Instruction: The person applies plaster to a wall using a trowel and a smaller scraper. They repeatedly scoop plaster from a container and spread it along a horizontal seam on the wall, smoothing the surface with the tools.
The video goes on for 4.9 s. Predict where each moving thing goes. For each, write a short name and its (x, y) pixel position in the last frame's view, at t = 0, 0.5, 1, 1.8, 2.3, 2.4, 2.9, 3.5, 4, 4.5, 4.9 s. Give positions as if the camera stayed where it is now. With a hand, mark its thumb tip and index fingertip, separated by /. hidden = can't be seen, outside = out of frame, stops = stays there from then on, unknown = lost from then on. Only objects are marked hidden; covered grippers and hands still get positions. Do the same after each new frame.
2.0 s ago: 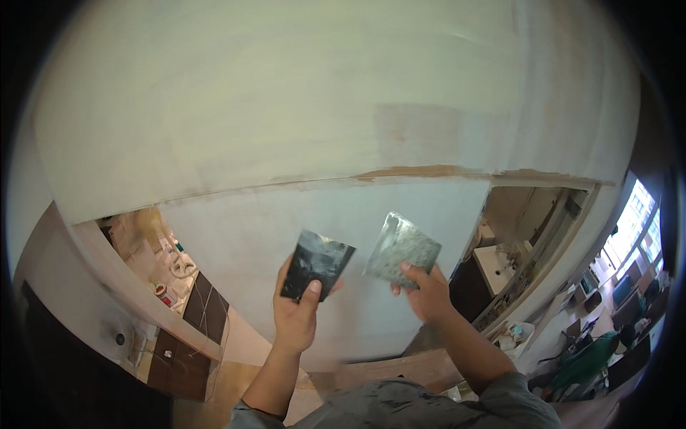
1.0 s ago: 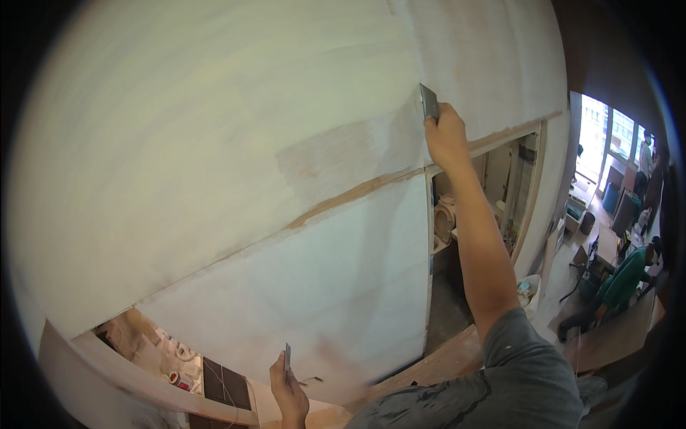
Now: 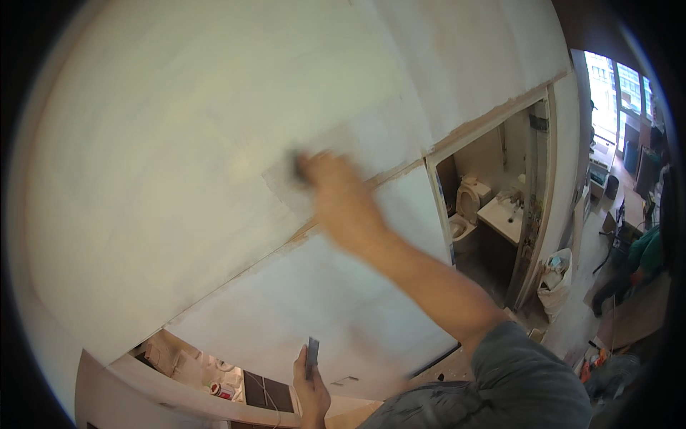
dark metal scraper blade: (312, 356) (313, 361) (308, 357) (306, 364) (319, 359) (326, 360) (335, 366) (344, 368) (352, 371) (332, 361) (335, 356)
gray metal scraper blade: (299, 166) (341, 114) (241, 214) (369, 323) (369, 328) (372, 336) (377, 350) (379, 341) (380, 337) (381, 340) (381, 331)
left hand: (313, 367)/(305, 347) (315, 373)/(306, 353) (314, 366)/(298, 349) (285, 367)/(290, 344) (314, 369)/(304, 350) (324, 369)/(314, 352) (330, 377)/(318, 358) (347, 373)/(336, 354) (358, 367)/(354, 349) (331, 365)/(327, 349) (343, 359)/(326, 341)
right hand: (319, 184)/(311, 163) (357, 134)/(361, 102) (257, 223)/(245, 190) (376, 335)/(358, 318) (370, 336)/(366, 327) (372, 344)/(369, 334) (372, 354)/(370, 337) (373, 348)/(371, 329) (373, 342)/(369, 325) (377, 345)/(375, 327) (377, 336)/(375, 318)

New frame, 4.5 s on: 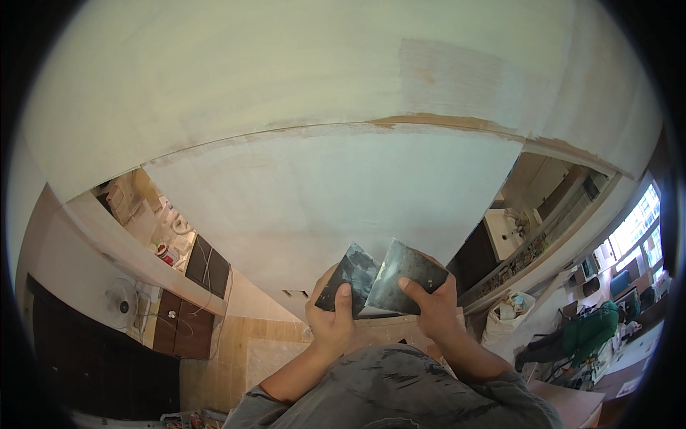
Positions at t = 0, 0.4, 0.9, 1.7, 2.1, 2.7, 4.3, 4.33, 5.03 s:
dark metal scraper blade: (347, 279) (356, 276) (359, 291) (357, 291) (345, 274) (365, 273) (363, 298) (368, 299) (369, 277)
gray metal scraper blade: (406, 278) (409, 268) (411, 268) (411, 273) (441, 249) (413, 268) (423, 280) (424, 280) (409, 290)
left hand: (347, 285)/(345, 263) (365, 283)/(353, 254) (378, 293)/(368, 267) (376, 292)/(369, 270) (350, 278)/(350, 264) (359, 267)/(360, 250) (358, 286)/(360, 291) (363, 289)/(365, 294) (365, 274)/(361, 278)
right hand: (403, 281)/(403, 260) (404, 272)/(407, 252) (407, 271)/(406, 248) (403, 277)/(402, 252) (437, 253)/(437, 230) (409, 274)/(405, 247) (430, 269)/(424, 271) (430, 269)/(423, 272) (408, 287)/(406, 277)

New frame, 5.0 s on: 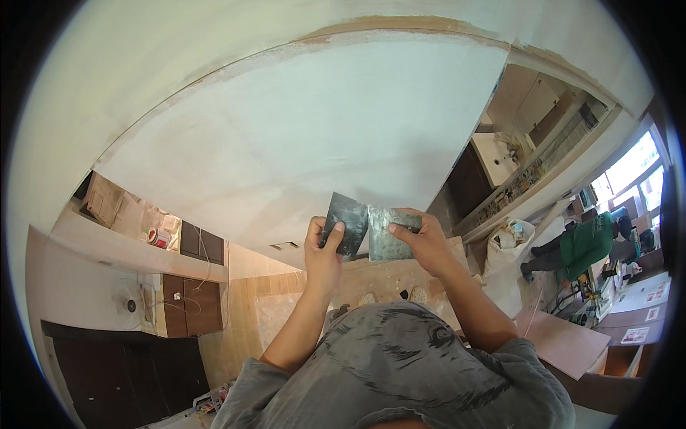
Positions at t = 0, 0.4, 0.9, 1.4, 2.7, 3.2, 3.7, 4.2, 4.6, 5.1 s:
dark metal scraper blade: (345, 224) (346, 234) (351, 236) (359, 229) (364, 239) (361, 252) (362, 236) (360, 231) (358, 232) (360, 222)
gray metal scraper blade: (393, 234) (399, 234) (404, 224) (393, 245) (412, 219) (393, 240) (400, 219) (404, 218) (392, 235) (394, 235)
left hand: (339, 222)/(336, 227) (353, 241)/(351, 225) (357, 241)/(357, 225) (372, 249)/(376, 236) (374, 250)/(369, 226) (385, 249)/(379, 227) (380, 243)/(372, 222) (388, 244)/(372, 216) (358, 242)/(373, 218) (339, 229)/(353, 207)
right hand: (392, 230)/(388, 219) (395, 228)/(388, 212) (394, 219)/(394, 202) (381, 244)/(375, 225) (403, 215)/(397, 195) (389, 235)/(379, 215) (393, 215)/(388, 195) (394, 220)/(387, 200) (391, 231)/(382, 208) (391, 234)/(383, 210)

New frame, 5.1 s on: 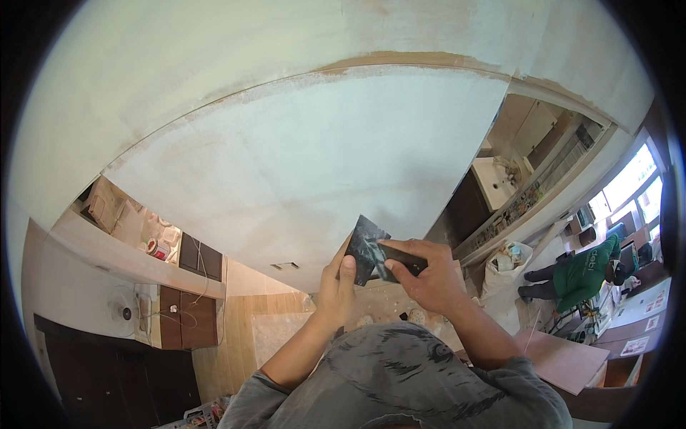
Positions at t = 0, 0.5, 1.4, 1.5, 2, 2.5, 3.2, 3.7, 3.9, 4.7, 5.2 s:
dark metal scraper blade: (364, 248) (361, 250) (353, 259) (354, 257) (350, 255) (347, 260) (354, 255) (386, 241) (417, 258) (476, 266) (473, 231)
gray metal scraper blade: (397, 260) (416, 248) (407, 249) (406, 249) (401, 253) (398, 251) (392, 257) (414, 263) (451, 238) (509, 267) (493, 258)
left hand: (345, 254)/(357, 233) (366, 261)/(368, 242) (372, 262)/(366, 250) (372, 262)/(369, 251) (372, 264)/(369, 254) (366, 259)/(363, 257) (369, 268)/(366, 256) (393, 259)/(388, 233) (411, 265)/(401, 244) (482, 260)/(473, 244) (481, 225)/(472, 207)
right hand: (394, 259)/(387, 237) (410, 247)/(405, 223) (402, 244)/(396, 219) (398, 246)/(393, 221) (392, 249)/(387, 227) (391, 249)/(387, 224) (387, 256)/(382, 232) (408, 259)/(404, 236) (449, 236)/(449, 214) (505, 270)/(512, 246) (492, 266)/(488, 247)

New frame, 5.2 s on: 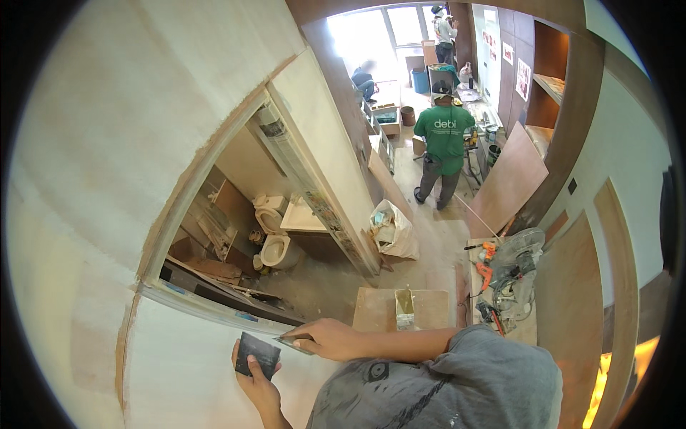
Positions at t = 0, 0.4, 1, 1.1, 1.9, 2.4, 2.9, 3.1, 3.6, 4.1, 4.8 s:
dark metal scraper blade: (257, 356) (283, 370) (271, 371) (267, 368) (288, 377) (295, 375) (297, 373) (297, 373) (299, 376) (312, 379) (333, 369)
gray metal scraper blade: (294, 341) (282, 334) (311, 371) (309, 355) (275, 349) (304, 348) (307, 346) (306, 346) (309, 349) (325, 356) (348, 358)
left hand: (248, 355)/(243, 342) (268, 368)/(281, 366) (264, 370)/(271, 366) (259, 368)/(266, 364) (270, 378)/(279, 367) (280, 374)/(294, 369) (280, 370)/(296, 366) (280, 371)/(296, 366) (285, 375)/(299, 369) (297, 374)/(310, 369) (323, 367)/(332, 364)
right hand: (297, 349)/(284, 340) (284, 344)/(271, 334) (302, 364)/(296, 360) (302, 352)/(296, 349) (285, 357)/(280, 351) outside outside outside outside outside (233, 391)/(257, 366)

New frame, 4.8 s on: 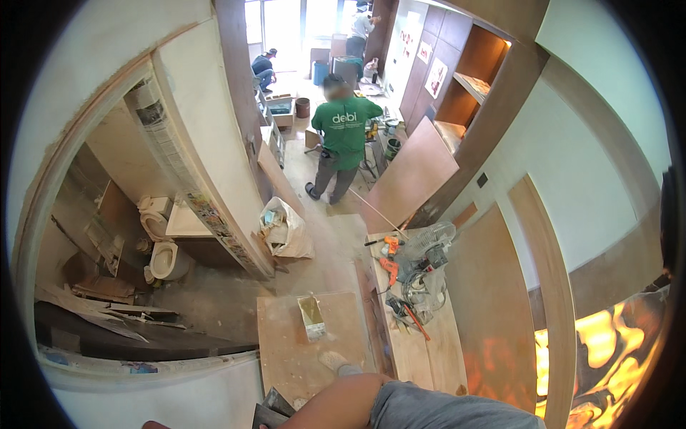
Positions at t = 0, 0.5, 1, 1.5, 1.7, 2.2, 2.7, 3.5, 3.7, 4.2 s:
dark metal scraper blade: (267, 418) (241, 416) (201, 405) (220, 415) (207, 416) (199, 423) outside outside outside outside
gray metal scraper blade: (279, 402) (249, 395) (203, 387) (230, 394) (248, 386) (250, 405) (241, 379) (224, 412) (219, 423) outside
left hand: (255, 420)/(262, 412) (234, 424)/(240, 412) outside/(206, 413) outside/(223, 413) outside/(214, 420) outside outside/(187, 428) outside/(179, 418) outside/(172, 426) outside

